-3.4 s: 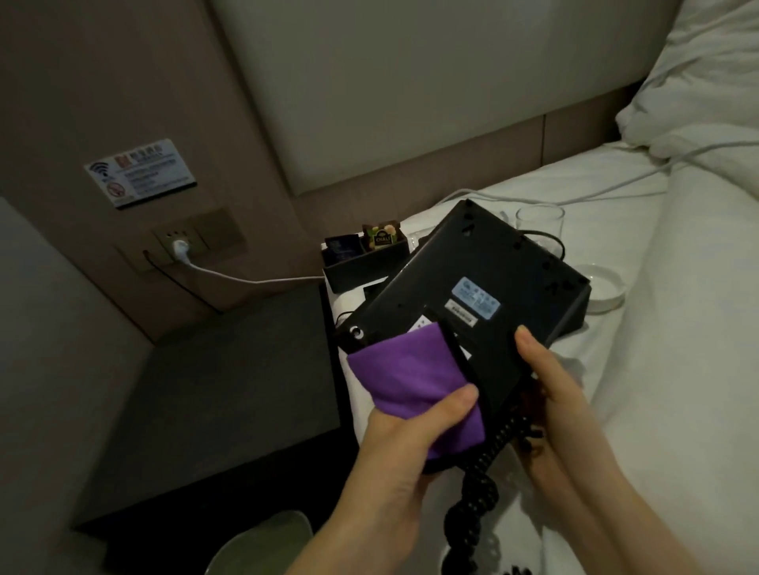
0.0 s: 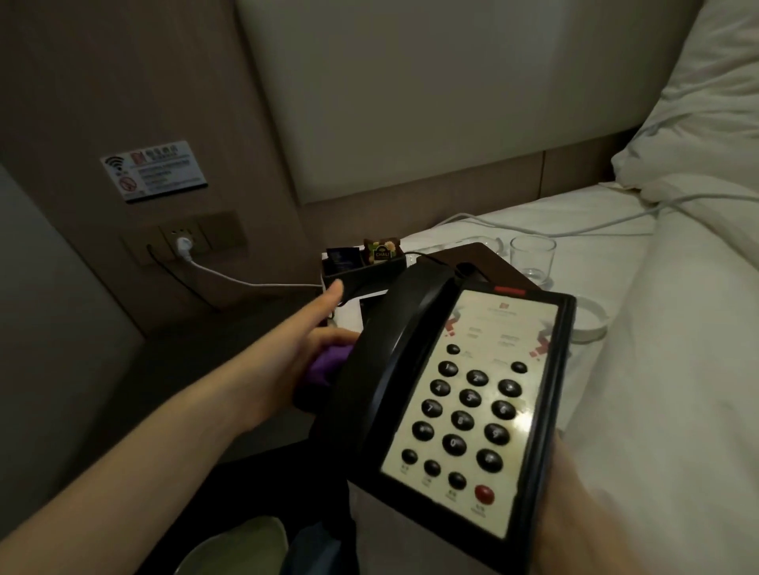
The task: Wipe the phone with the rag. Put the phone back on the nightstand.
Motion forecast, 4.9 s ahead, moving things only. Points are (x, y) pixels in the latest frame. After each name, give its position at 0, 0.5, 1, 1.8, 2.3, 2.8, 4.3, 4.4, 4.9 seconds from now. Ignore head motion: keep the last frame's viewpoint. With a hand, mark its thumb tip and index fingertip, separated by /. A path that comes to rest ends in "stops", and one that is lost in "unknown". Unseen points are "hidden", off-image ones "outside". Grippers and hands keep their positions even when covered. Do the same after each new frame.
black desk phone: hidden hidden hidden (0, 272) (100, 326) (113, 341) (112, 337) (111, 326) (111, 326)
purple rag: hidden hidden hidden hidden hidden (114, 333) (149, 363) (161, 363) (218, 361)
thin black phone cable: (184, 285) (184, 285) (184, 285) (184, 285) (184, 285) (184, 285) (221, 334) (218, 332) (222, 299)

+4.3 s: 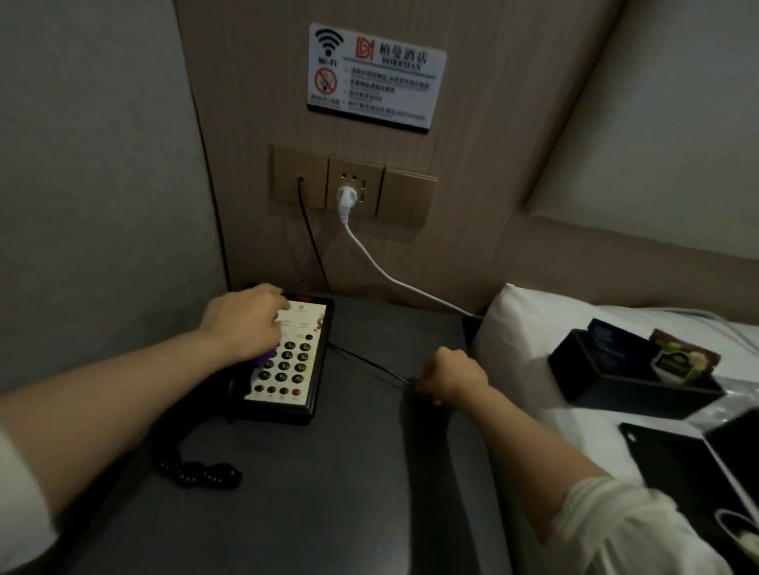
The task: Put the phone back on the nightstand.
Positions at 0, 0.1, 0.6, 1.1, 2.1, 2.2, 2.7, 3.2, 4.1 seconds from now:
black desk phone: (279, 359) (293, 348) (293, 348) (293, 348) (255, 347) (255, 348) (258, 344) (260, 335) (264, 338)
purple rag: (261, 358) (279, 369) (339, 381) (344, 371) (260, 322) (255, 325) (230, 331) (228, 325) (233, 350)
thin black phone cable: (385, 371) (387, 371) (390, 311) (389, 302) (350, 307) stops
left hand: (277, 322)/(293, 301) (310, 332)/(334, 315) (355, 352)/(355, 340) (364, 338)/(355, 328) (273, 292)/(252, 294) (272, 294)/(245, 299) (257, 320)/(239, 332) (250, 311)/(236, 315) (246, 324)/(226, 326)
right hand: (421, 386)/(428, 381) (416, 386)/(423, 386) (416, 320)/(421, 296) (411, 326)/(421, 297) (334, 334)/(327, 338) (339, 330)/(332, 331) (331, 313)/(324, 309) (328, 281)/(332, 277) (316, 341)/(302, 348)

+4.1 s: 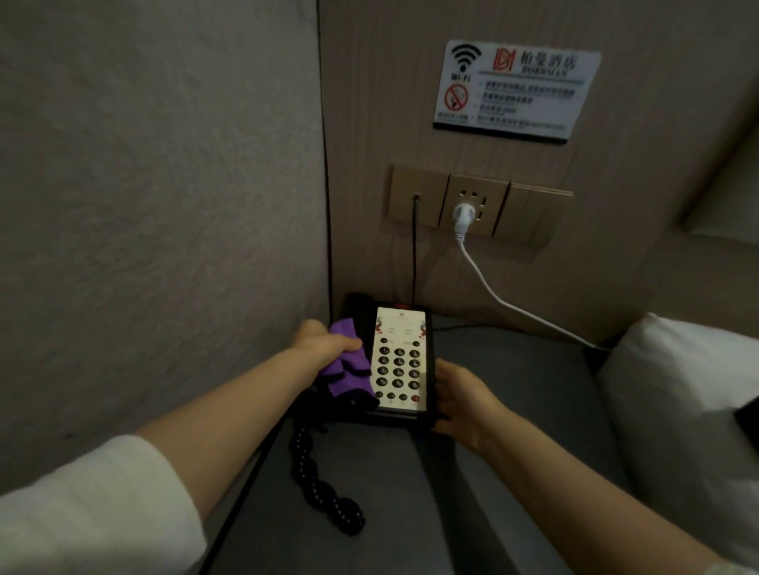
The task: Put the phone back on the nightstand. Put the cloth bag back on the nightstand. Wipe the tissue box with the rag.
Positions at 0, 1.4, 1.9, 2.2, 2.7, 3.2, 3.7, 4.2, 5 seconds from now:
purple rag: (347, 370) hidden hidden hidden hidden outside (431, 473) (401, 480) outside
beige drawstring cloth bag: outside outside outside outside outside outside (465, 393) (446, 377) (463, 382)

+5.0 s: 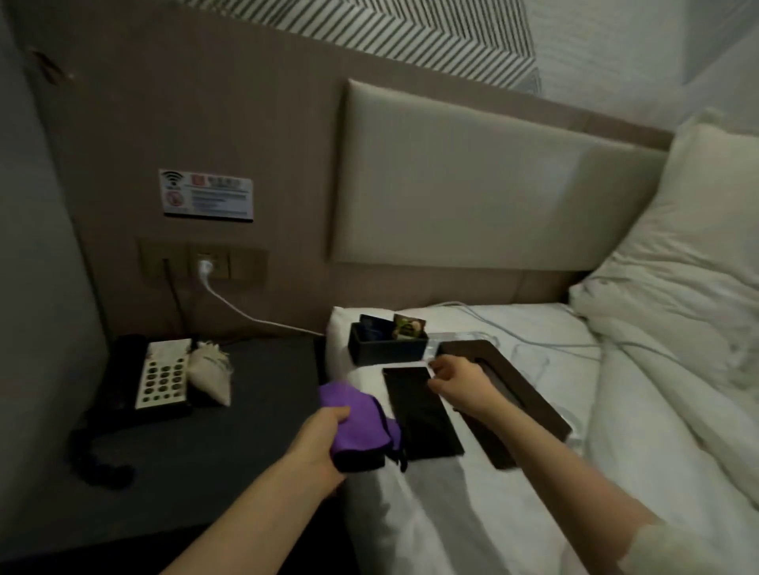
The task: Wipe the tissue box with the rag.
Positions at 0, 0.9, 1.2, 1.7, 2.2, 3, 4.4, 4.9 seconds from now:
purple rag: (361, 427) (408, 455) (402, 463) (359, 494) outside (117, 545) (457, 384) (484, 405)
dark brown tissue box: (504, 397) (511, 413) (515, 422) (488, 403) (252, 506) (301, 522) (458, 469) (451, 477)
left hand: (353, 414)/(356, 418) (413, 439)/(397, 436) (405, 447)/(389, 443) (355, 480)/(348, 475) (172, 543)/(199, 510) (198, 548)/(201, 475) (469, 391)/(483, 369) (501, 431)/(509, 402)
right hand: (429, 382)/(430, 369) (485, 439)/(500, 390) (485, 440)/(510, 387) (455, 419)/(488, 367) outside/(241, 477) (347, 570)/(318, 551) (483, 500)/(466, 438) (487, 492)/(458, 448)

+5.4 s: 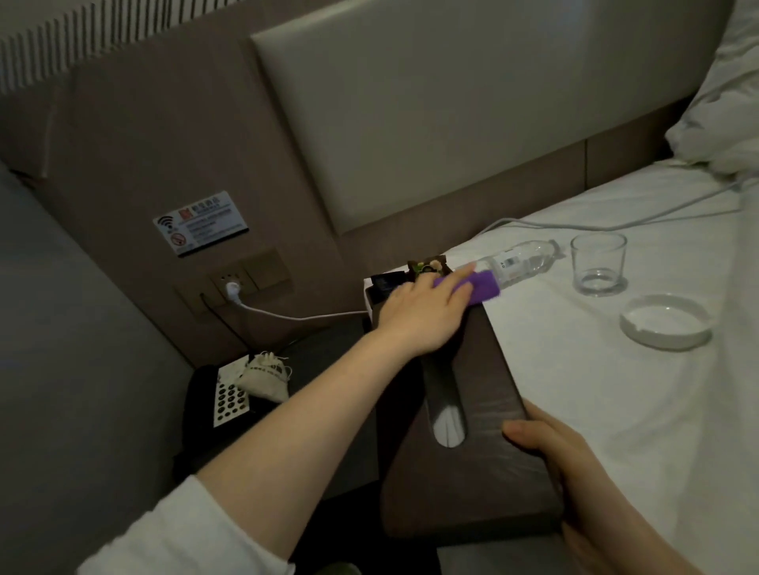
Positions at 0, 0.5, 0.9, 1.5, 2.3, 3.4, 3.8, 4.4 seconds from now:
purple rag: (463, 288) (438, 349) (449, 385) (456, 374) (493, 322) (471, 444) (446, 420) (474, 358)
dark brown tissue box: (457, 415) (481, 396) (485, 388) (490, 392) (488, 408) (479, 391) (499, 391) (524, 374)
left hand: (465, 282)/(469, 262) (445, 365)/(435, 320) (467, 418)/(459, 356) (463, 402)/(470, 359) (526, 333)/(525, 300) (496, 520)/(511, 433) (471, 465)/(440, 377) (501, 469)/(501, 337)
right hand: (500, 446)/(470, 395) (517, 418)/(496, 390) (519, 417)/(501, 381) (509, 427)/(507, 386) (530, 398)/(506, 390) (528, 388)/(496, 397) (535, 387)/(521, 375) (581, 359)/(534, 361)

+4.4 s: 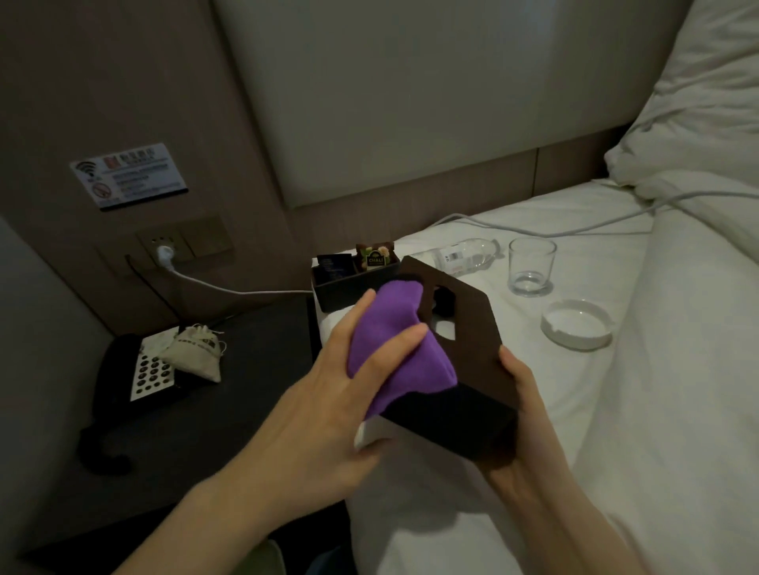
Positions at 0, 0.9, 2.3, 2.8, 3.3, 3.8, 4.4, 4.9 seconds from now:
purple rag: (397, 344) (287, 328) (231, 404) (241, 338) (299, 320) (337, 316) (32, 316) outside
dark brown tissue box: (445, 362) (402, 361) (349, 356) (373, 351) (383, 358) (398, 351) (134, 335) outside
left hand: (411, 450)/(423, 324) (354, 410)/(318, 300) (247, 389)/(263, 351) (209, 317)/(259, 308) (331, 362)/(329, 302) (365, 359)/(359, 298) (92, 370)/(62, 282) outside
right hand: (497, 351)/(458, 350) (532, 335)/(503, 325) (426, 421)/(450, 343) (443, 406)/(475, 331) (433, 410)/(463, 335) (427, 403)/(473, 325) (184, 396)/(229, 271) outside

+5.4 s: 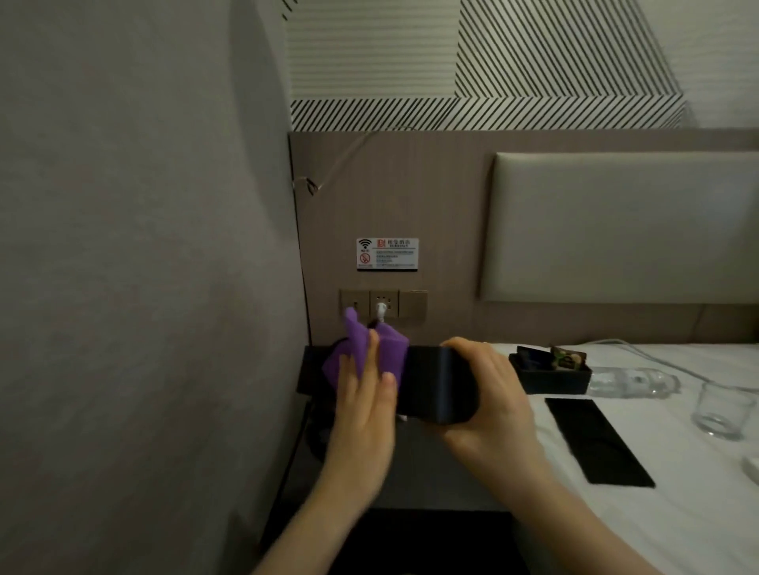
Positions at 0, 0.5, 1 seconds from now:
purple rag: (368, 353) (422, 374) (324, 359)
dark brown tissue box: (403, 382) (443, 392) (411, 361)
left hand: (392, 363)/(379, 320) (435, 419)/(434, 326) (404, 418)/(368, 338)
right hand: (417, 418)/(439, 349) (423, 427)/(449, 350) (465, 417)/(488, 297)

